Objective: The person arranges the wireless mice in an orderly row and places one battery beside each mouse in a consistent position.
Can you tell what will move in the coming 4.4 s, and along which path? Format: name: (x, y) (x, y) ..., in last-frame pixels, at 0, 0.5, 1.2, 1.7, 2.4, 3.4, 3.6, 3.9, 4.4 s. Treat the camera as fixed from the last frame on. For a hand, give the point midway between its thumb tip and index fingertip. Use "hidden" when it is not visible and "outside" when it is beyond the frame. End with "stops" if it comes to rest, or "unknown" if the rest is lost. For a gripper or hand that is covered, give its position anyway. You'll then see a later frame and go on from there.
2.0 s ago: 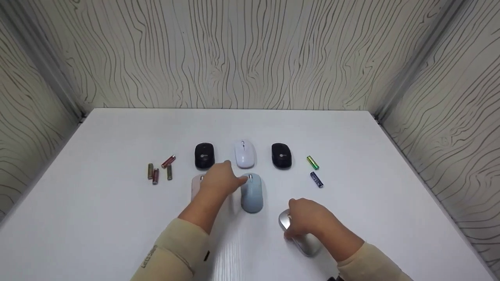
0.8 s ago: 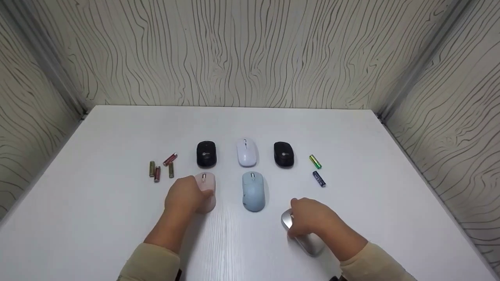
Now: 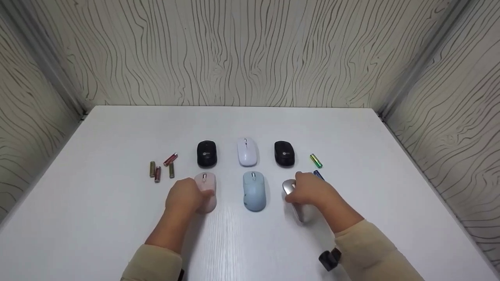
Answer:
left hand: (210, 198) (210, 198) (211, 198) (210, 198) (210, 199) (192, 187) (184, 186) (173, 180) (175, 172)
right hand: (299, 197) (292, 190) (291, 190) (291, 189) (296, 194) (296, 196) stops

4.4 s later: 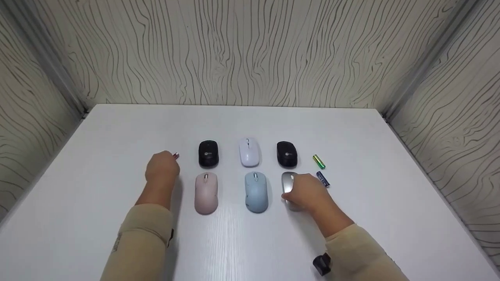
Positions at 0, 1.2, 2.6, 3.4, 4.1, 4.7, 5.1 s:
left hand: (177, 172) (184, 171) (195, 163) (196, 160) (197, 163) (191, 161) (179, 159)

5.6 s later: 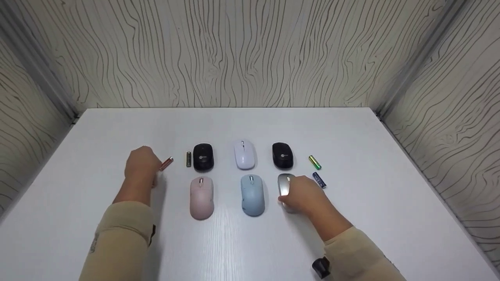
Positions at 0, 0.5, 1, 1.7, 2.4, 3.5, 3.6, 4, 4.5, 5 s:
red battery: hidden hidden hidden hidden (174, 155) (215, 150) (218, 151) (225, 153) (230, 155) (233, 156)
left hand: (161, 175) (159, 179) (160, 181) (164, 183) (179, 168) (222, 158) (225, 159) (230, 162) stops

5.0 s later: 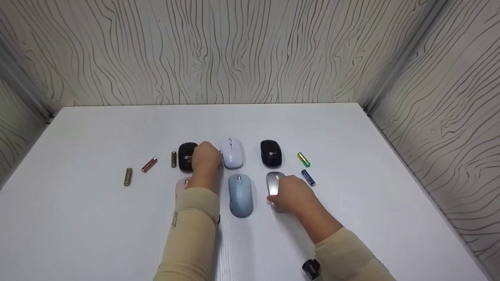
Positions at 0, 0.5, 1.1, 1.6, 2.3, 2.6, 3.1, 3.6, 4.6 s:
left hand: (221, 161) (219, 161) (220, 160) (221, 160) (217, 158) (205, 155) (186, 165) (178, 175) (173, 187)
right hand: (281, 200) (280, 200) (280, 200) (280, 200) (280, 200) (280, 200) (281, 199) (280, 200) (301, 183)

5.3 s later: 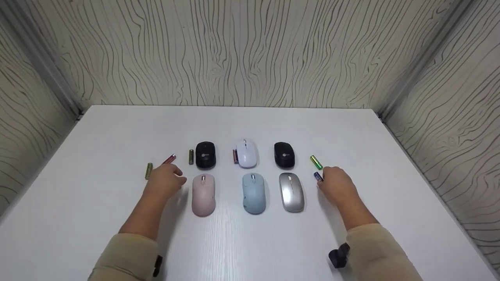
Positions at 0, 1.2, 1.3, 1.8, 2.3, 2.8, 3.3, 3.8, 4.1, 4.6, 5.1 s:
dark blue battery: (319, 177) (314, 176) (314, 176) (312, 181) (312, 182) (307, 174) (296, 160) (281, 152) (272, 151) hidden hidden
left hand: (189, 184) (207, 193) stops
right hand: (327, 189) (321, 185) (321, 186) (320, 187) (320, 190) (311, 184) (300, 170) (286, 159) (280, 157) (277, 157) (272, 159)

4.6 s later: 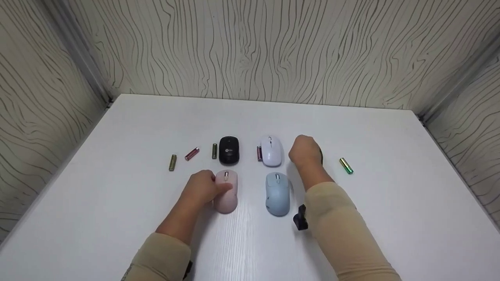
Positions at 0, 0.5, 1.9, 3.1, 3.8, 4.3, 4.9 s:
left hand: (231, 190) (230, 191) (231, 192) (231, 192) (230, 192) (231, 192) (222, 181)
right hand: (303, 157) (298, 159) (305, 157) (326, 193) (322, 202) stops

